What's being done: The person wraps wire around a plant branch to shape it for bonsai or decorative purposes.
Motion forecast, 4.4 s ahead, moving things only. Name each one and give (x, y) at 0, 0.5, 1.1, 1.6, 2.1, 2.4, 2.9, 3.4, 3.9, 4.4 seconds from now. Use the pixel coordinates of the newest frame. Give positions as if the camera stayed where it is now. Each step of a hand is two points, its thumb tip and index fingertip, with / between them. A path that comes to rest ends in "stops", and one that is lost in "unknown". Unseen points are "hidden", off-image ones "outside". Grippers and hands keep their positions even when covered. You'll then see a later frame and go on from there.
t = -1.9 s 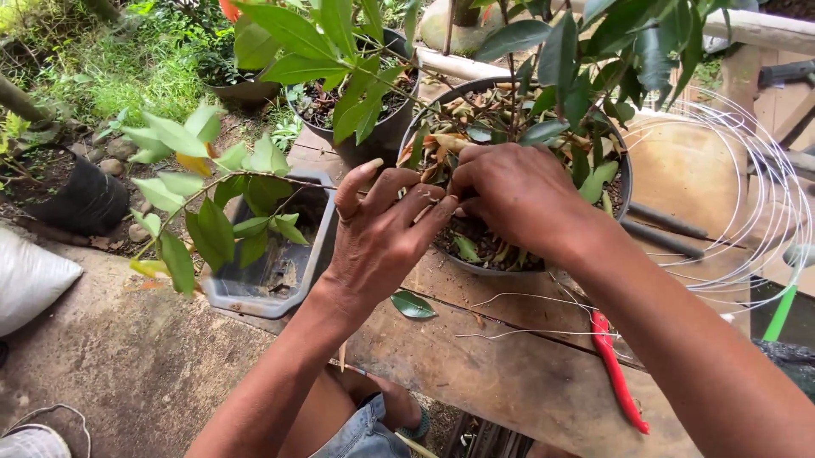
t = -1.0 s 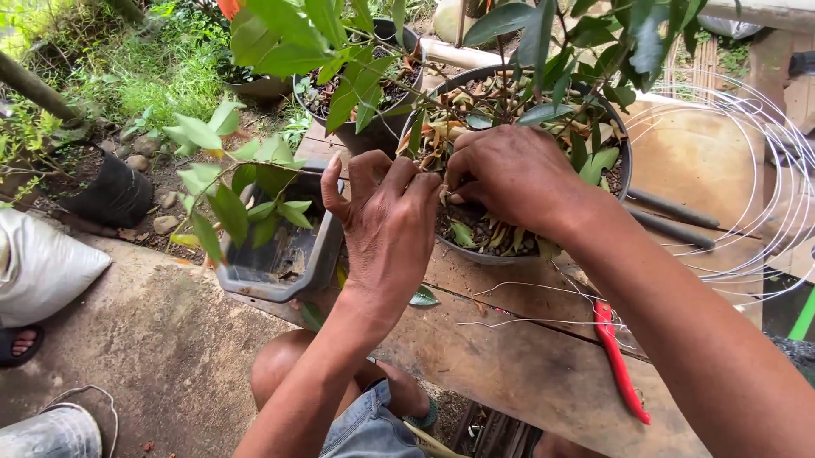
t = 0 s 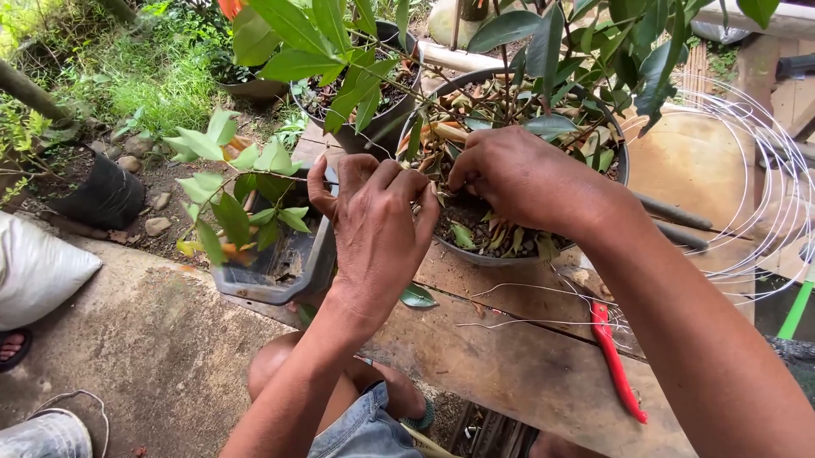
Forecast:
left hand: (431, 186)/(421, 191) (426, 185)/(416, 187) (425, 183)/(412, 193) (428, 183)/(416, 194) (440, 189)/(432, 192) (439, 188)/(433, 187) (440, 182)/(427, 157) (432, 192)/(437, 175) (444, 173)/(434, 164) (443, 204)/(424, 167)
right hand: (482, 188)/(460, 187) (482, 189)/(460, 190) (479, 201)/(461, 191) (473, 200)/(461, 193) (473, 203)/(457, 194) (468, 200)/(460, 191) (469, 199)/(458, 187) (462, 192)/(457, 197) (465, 189)/(457, 197) (463, 185)/(460, 197)

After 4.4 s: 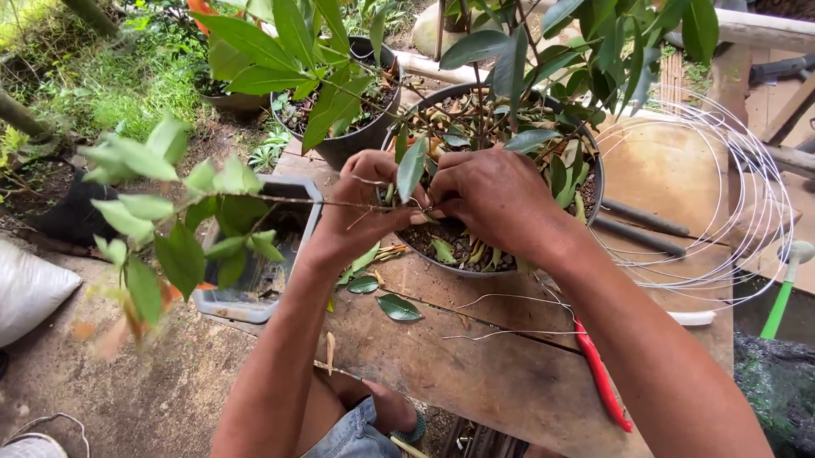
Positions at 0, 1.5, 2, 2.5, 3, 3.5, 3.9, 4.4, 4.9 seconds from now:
thin leafy branch: (236, 195) (235, 194) (231, 185) (233, 151) (224, 161) (239, 201) (242, 209) (238, 212) (255, 245)
short piece of silver wire: (369, 207) (352, 278) (350, 276) (328, 270) (327, 286) (364, 220) (351, 221) (358, 223) (357, 231)
left hand: (424, 222)/(403, 186) (411, 209)/(376, 203) (416, 206)/(370, 196) (398, 234)/(378, 180) (417, 212)/(399, 206) (429, 209)/(405, 207) (423, 200)/(408, 209) (419, 206)/(411, 207) (412, 197)/(414, 203)
right hand: (444, 202)/(440, 214) (434, 204)/(438, 210) (427, 203)/(439, 210) (430, 202)/(443, 206) (434, 198)/(444, 208) (437, 186)/(447, 209) (435, 201)/(443, 208) (434, 195)/(450, 207) (432, 202)/(445, 210)

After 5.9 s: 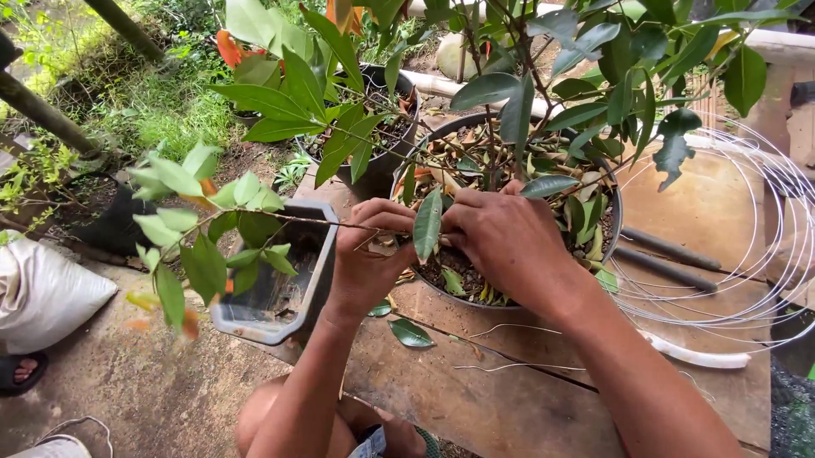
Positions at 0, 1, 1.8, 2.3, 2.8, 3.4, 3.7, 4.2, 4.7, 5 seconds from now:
thin leafy branch: (255, 212) (258, 247) (271, 282) (300, 339) (263, 272) (265, 267) (264, 253) (259, 261) (269, 270) (262, 246)
short piece of silver wire: (379, 237) (407, 246) (386, 259) (351, 189) (356, 195) (362, 203) (365, 207) (414, 242) (396, 250) (400, 249)
left hand: (432, 240)/(421, 233) (430, 247)/(418, 240) (427, 248)/(425, 243) (423, 248)/(424, 246) (422, 254)/(422, 214) (418, 253)/(417, 208) (418, 246)/(413, 225) (407, 249)/(414, 239) (398, 273)/(405, 249) (398, 284)/(404, 257)
right hand: (450, 234)/(459, 242) (452, 248)/(452, 209) (416, 233)/(397, 200) (401, 218)/(382, 206) (459, 271)/(448, 242) (441, 245)/(445, 238) (441, 249)/(449, 247) (443, 248)/(451, 242) (444, 246)/(452, 247) (446, 245)/(450, 240)

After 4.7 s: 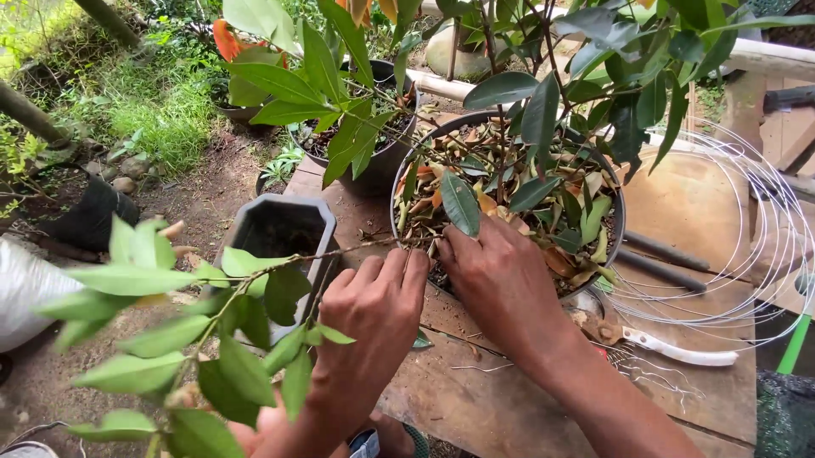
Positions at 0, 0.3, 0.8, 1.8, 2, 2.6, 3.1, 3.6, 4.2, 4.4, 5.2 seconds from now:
thin leafy branch: (267, 268) (260, 243) (261, 243) (239, 220) (230, 207) (176, 214) (261, 264) (243, 238) (257, 257) (254, 249) (252, 210)
short piece of silver wire: (401, 247) (405, 247) (406, 255) hidden hidden (398, 215) (399, 214) (394, 209) (404, 214) (401, 212) (394, 231)
left hand: (403, 270)/(411, 246) (403, 283)/(409, 254) (375, 309)/(390, 256) (401, 237)/(381, 259) (414, 201)/(379, 221) (372, 164)/(363, 188) (368, 189)/(349, 210) (360, 398)/(383, 370) (423, 255)/(407, 217) (425, 247)/(405, 211) (427, 247)/(390, 208)
right hand: (450, 243)/(458, 245) (452, 242)/(456, 237) (452, 244)/(450, 223) (454, 256)/(444, 238) (446, 257)/(440, 247) (444, 244)/(448, 248) (439, 246)/(443, 248) (439, 247)/(437, 241) (445, 242)/(436, 230) (444, 244)/(442, 237) (448, 245)/(446, 239)

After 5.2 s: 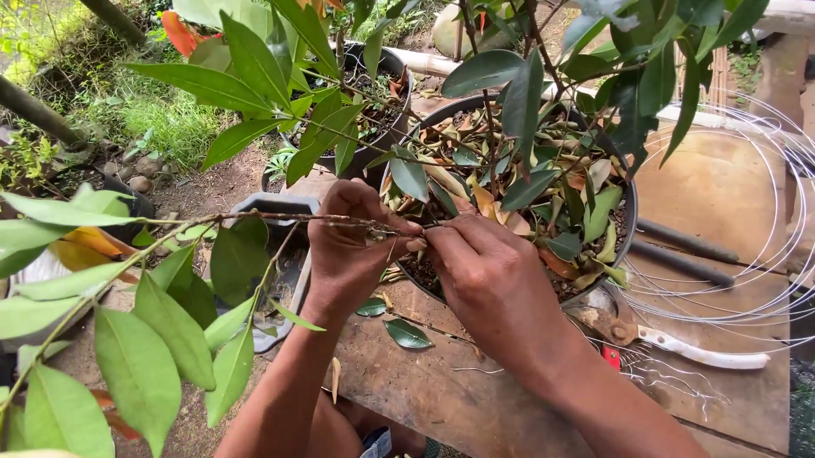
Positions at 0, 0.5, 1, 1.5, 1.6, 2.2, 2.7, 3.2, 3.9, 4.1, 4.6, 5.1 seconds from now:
thin leafy branch: (223, 218) (221, 216) (215, 213) (231, 247) (228, 255) (227, 256) (235, 246) (229, 258) (237, 266) (232, 266) (243, 267) (250, 284)
short piece of silver wire: (379, 233) (342, 272) (348, 314) (335, 273) (335, 275) (405, 340) (405, 335) (389, 334) (406, 334) (420, 328) (381, 256) (363, 173)
left hand: (418, 247)/(376, 207) (422, 244)/(373, 227) (419, 237)/(389, 247) (406, 255)/(379, 246) (405, 253)/(382, 250) (411, 259)/(411, 260) (406, 268)/(404, 258) (408, 269)/(413, 233) (414, 265)/(410, 240) (419, 264)/(410, 241) (424, 244)/(411, 244) (409, 230)/(403, 253)

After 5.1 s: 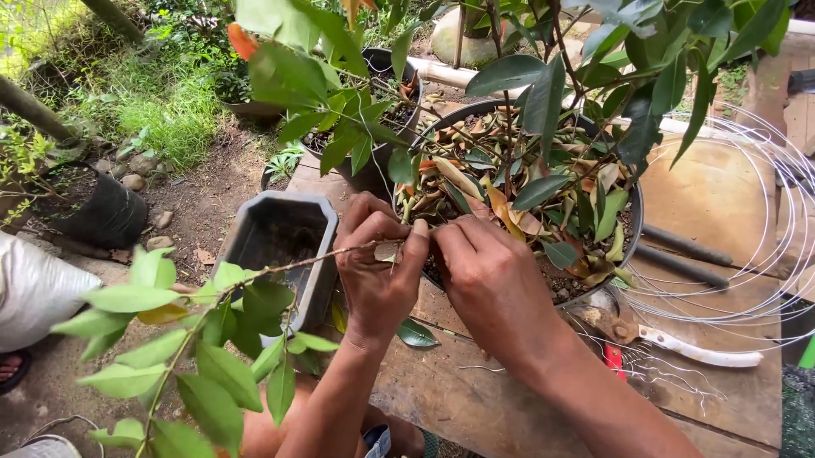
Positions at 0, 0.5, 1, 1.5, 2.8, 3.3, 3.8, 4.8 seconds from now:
thin leafy branch: (267, 271) (250, 215) (254, 232) (266, 228) (265, 213) (267, 226) (267, 230) (261, 253)
short piece of silver wire: (378, 165) (400, 212) (423, 236) (425, 238) (414, 235) (406, 236) (405, 236) (401, 245)
left hand: (421, 221)/(415, 244) (428, 234)/(423, 232) (424, 260)/(414, 219) (433, 247)/(423, 227) (439, 240)/(438, 225) (420, 244)/(407, 217) (427, 239)/(412, 230) (418, 246)/(410, 243)
right hand: (448, 235)/(439, 244) (433, 236)/(431, 231) (518, 271)/(499, 236) (501, 281)/(491, 246) (436, 260)/(431, 234) (440, 248)/(434, 225) (428, 246)/(430, 230) (442, 258)/(421, 228)

